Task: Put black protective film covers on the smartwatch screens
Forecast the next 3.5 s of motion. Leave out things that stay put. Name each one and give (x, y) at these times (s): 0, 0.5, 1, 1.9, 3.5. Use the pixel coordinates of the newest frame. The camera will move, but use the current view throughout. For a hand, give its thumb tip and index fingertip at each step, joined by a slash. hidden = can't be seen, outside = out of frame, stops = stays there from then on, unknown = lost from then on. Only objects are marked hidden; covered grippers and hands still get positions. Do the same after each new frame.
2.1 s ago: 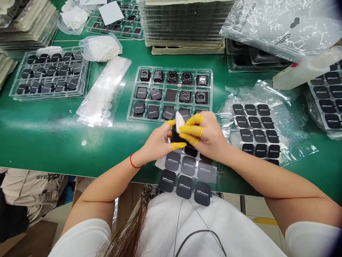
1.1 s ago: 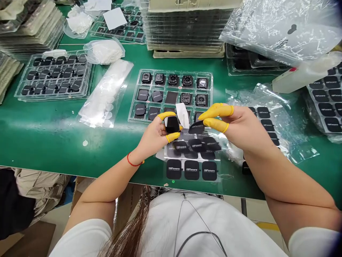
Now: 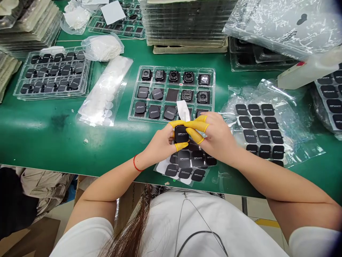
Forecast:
black smartwatch body: (181, 134) (180, 96) (176, 95) (172, 94) (172, 94)
black smartwatch body: (188, 96) hidden hidden (187, 92) (181, 134)
clear sheet of black film covers: (194, 156) (196, 155) (192, 165) (195, 156) (192, 161)
clear sheet of black film covers: (260, 130) (260, 130) (260, 130) (260, 130) outside
black film cover with logo: (182, 134) (180, 96) (176, 95) (172, 94) (172, 94)
left hand: (187, 144)/(186, 125) (185, 138)/(179, 116) (186, 146)/(189, 133) (182, 138)/(184, 124) (189, 141)/(180, 124)
right hand: (187, 129)/(182, 127) (178, 88)/(174, 91) (154, 108)/(152, 92) (191, 87)/(188, 84) outside

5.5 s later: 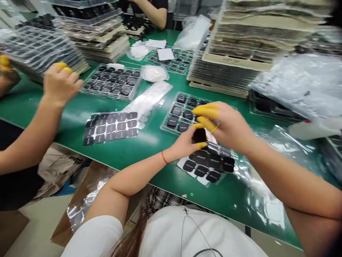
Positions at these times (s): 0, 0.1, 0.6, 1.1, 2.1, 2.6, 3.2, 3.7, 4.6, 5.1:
black smartwatch body: (199, 136) (200, 133) (207, 146) (207, 147) (210, 153) (222, 120) (214, 122) stops
black smartwatch body: (227, 126) (227, 126) (227, 126) (227, 126) (227, 126) (228, 127) (230, 128) (213, 151) (212, 155) (206, 156)
white cleaning cloth: (210, 133) (210, 133) (210, 133) (210, 133) (210, 133) (210, 133) (210, 133) (210, 133) (210, 133) (200, 143)
clear sheet of black film covers: (215, 157) (218, 157) (225, 164) (232, 178) (227, 178) (229, 171) (228, 180) (227, 181) (231, 185) (224, 182)
black film cover with logo: hidden hidden hidden (222, 148) (210, 153) (222, 120) (214, 122) stops
left hand: (206, 140)/(204, 126) (210, 142)/(206, 124) (215, 155)/(212, 138) (218, 157)/(213, 141) (217, 163)/(217, 147) (215, 154)/(208, 133) (217, 156)/(214, 145) (218, 160)/(215, 147) (222, 166)/(219, 150) (220, 162)/(211, 149)
right hand: (197, 119)/(188, 117) (228, 124)/(221, 122) (223, 148)/(217, 145) (228, 145)/(227, 146) (217, 149)/(215, 149) (223, 115)/(219, 115) (225, 131)/(224, 126) (218, 150)/(217, 141) (222, 139)/(220, 134) (212, 154)/(205, 152)

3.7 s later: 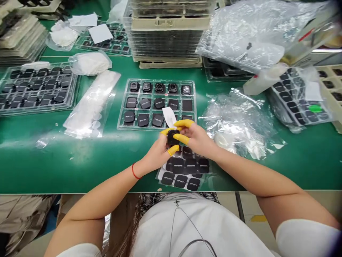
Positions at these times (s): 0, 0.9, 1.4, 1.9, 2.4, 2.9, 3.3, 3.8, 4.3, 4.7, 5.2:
black smartwatch body: (173, 138) (173, 142) (171, 144) (159, 125) (153, 125) (171, 139) (173, 142) (173, 141) (173, 141) (179, 140) (186, 106)
white cleaning cloth: (169, 117) (169, 117) (162, 132) (174, 119) stops
clear sheet of black film covers: (190, 163) (192, 168) (188, 166) (181, 138) (176, 136) (183, 162) (181, 163) (181, 165) (184, 170) (185, 171) (181, 163)
black film cover with logo: hidden hidden hidden hidden (189, 130) (179, 139) (174, 141) (174, 141) (173, 141) (179, 140) (186, 106)
left hand: (178, 146)/(175, 132) (181, 151)/(177, 135) (179, 148)/(173, 136) (171, 136)/(156, 119) (164, 135)/(153, 117) (179, 148)/(174, 129) (179, 150)/(176, 132) (178, 150)/(175, 132) (181, 150)/(177, 132) (182, 150)/(179, 130) (174, 146)/(175, 133)
right hand: (176, 135)/(175, 126) (181, 122)/(180, 116) (170, 143)/(166, 141) (190, 135)/(184, 122) (189, 129)/(185, 125) (181, 131)/(180, 132) (174, 136)/(173, 136) (175, 136)/(173, 137) (176, 134)/(170, 130) (175, 128)/(172, 125) (185, 92)/(187, 85)

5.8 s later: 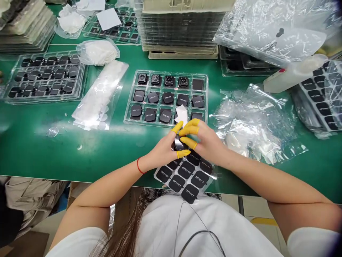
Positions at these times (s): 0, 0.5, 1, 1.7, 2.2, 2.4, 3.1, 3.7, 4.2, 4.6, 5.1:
black smartwatch body: (180, 143) (180, 139) (178, 145) (167, 127) (180, 139) (180, 139) (180, 139) (199, 83) stops
black smartwatch body: (183, 82) (183, 82) (183, 82) (183, 82) (183, 82) (183, 82) (183, 82) (183, 82) (183, 81) (175, 131) (180, 142)
white cleaning cloth: (181, 115) (181, 115) (174, 141) hidden hidden hidden hidden (191, 131) stops
clear sheet of black film covers: (185, 171) (186, 168) (183, 169) (186, 146) (188, 162) (188, 162) (188, 162) (187, 163) (185, 160) (184, 161) (185, 176)
black film cover with logo: hidden hidden hidden (188, 134) (181, 138) (181, 138) (180, 139) (199, 83) stops
left hand: (190, 152)/(186, 125) (188, 149)/(185, 131) (187, 150)/(184, 132) (178, 138)/(170, 116) (187, 147)/(183, 128) (187, 148)/(184, 128) (185, 148)/(183, 128) (185, 145)/(184, 124) (181, 142)/(183, 129) (184, 142)/(172, 111) (190, 156)/(190, 132)
right hand: (183, 139)/(180, 139) (197, 119)/(196, 114) (178, 139)/(173, 143) (193, 132)/(187, 128) (184, 133)/(183, 134) (181, 134)/(181, 136) (182, 133)/(180, 135) (204, 77)/(202, 76) (180, 79)/(188, 81) (178, 122)/(171, 119) (182, 146)/(180, 147)

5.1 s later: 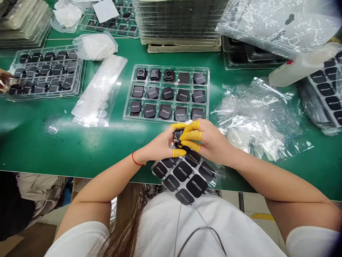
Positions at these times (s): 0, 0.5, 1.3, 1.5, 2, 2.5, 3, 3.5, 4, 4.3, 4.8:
black smartwatch body: (179, 138) (179, 139) (177, 144) (178, 130) (169, 122) (174, 129) (180, 135) (179, 134) (179, 135) (182, 135) (183, 75)
white cleaning cloth: (190, 127) (190, 127) (177, 140) (188, 122) hidden hidden hidden hidden hidden hidden (189, 128)
clear sheet of black film covers: (183, 173) (183, 173) (182, 177) (184, 163) (184, 151) (187, 154) (189, 158) (189, 158) (189, 158) (189, 160) (182, 154)
black film cover with logo: hidden hidden hidden hidden hidden (187, 134) (181, 135) (181, 134) (180, 135) (182, 135) (183, 75)
left hand: (189, 153)/(190, 128) (187, 154)/(188, 133) (187, 152)/(187, 132) (186, 141)/(180, 122) (181, 132)/(170, 115) (185, 138)/(178, 120) (186, 144)/(183, 125) (186, 145)/(183, 125) (186, 144)/(183, 125) (187, 147)/(186, 128) (174, 140)/(179, 122)
right hand: (181, 142)/(179, 144) (221, 117)/(220, 113) (181, 138)/(177, 144) (190, 123)/(186, 124) (183, 134)/(181, 132) (191, 128)/(191, 127) (185, 129)/(186, 127) (185, 129)/(185, 127) (185, 129)/(184, 128) (175, 144)/(174, 126) (178, 70)/(179, 71)

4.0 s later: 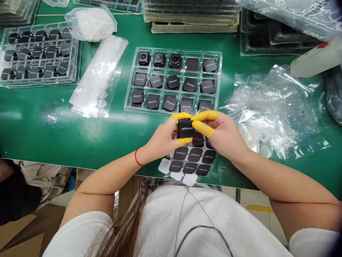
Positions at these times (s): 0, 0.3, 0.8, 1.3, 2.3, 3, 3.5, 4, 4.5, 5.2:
black smartwatch body: (185, 128) (188, 129) (191, 61) stops
black smartwatch body: (175, 61) (175, 61) (175, 61) (174, 78) (224, 139) (206, 140) (181, 129) (183, 137) (184, 129) (172, 120)
white cleaning cloth: hidden hidden (196, 121) (196, 121) (196, 121) (196, 121) (188, 128) (177, 137) (188, 115) (185, 100)
clear sheet of black film covers: (194, 154) (195, 156) (187, 149) (186, 139) (183, 176) (192, 172) (186, 164) (191, 163) (192, 163) (193, 138)
black film cover with logo: (186, 128) (188, 129) (191, 61) stops
left hand: (192, 139)/(190, 118) (192, 142)/(192, 121) (179, 134)/(186, 114) (177, 121)/(166, 95) (191, 143)/(191, 135) (195, 152)/(200, 127) (189, 143)/(190, 119) (191, 145)/(190, 125) (192, 142)/(189, 119) (184, 132)/(174, 106)
right hand: (192, 123)/(190, 121) (179, 139)/(179, 119) (186, 55)/(187, 55) (177, 71)/(168, 70) (236, 132)/(234, 128) (206, 140)/(201, 107) (193, 126)/(191, 127) (184, 128)/(177, 131) (195, 111)/(190, 111) (205, 108)/(200, 117)

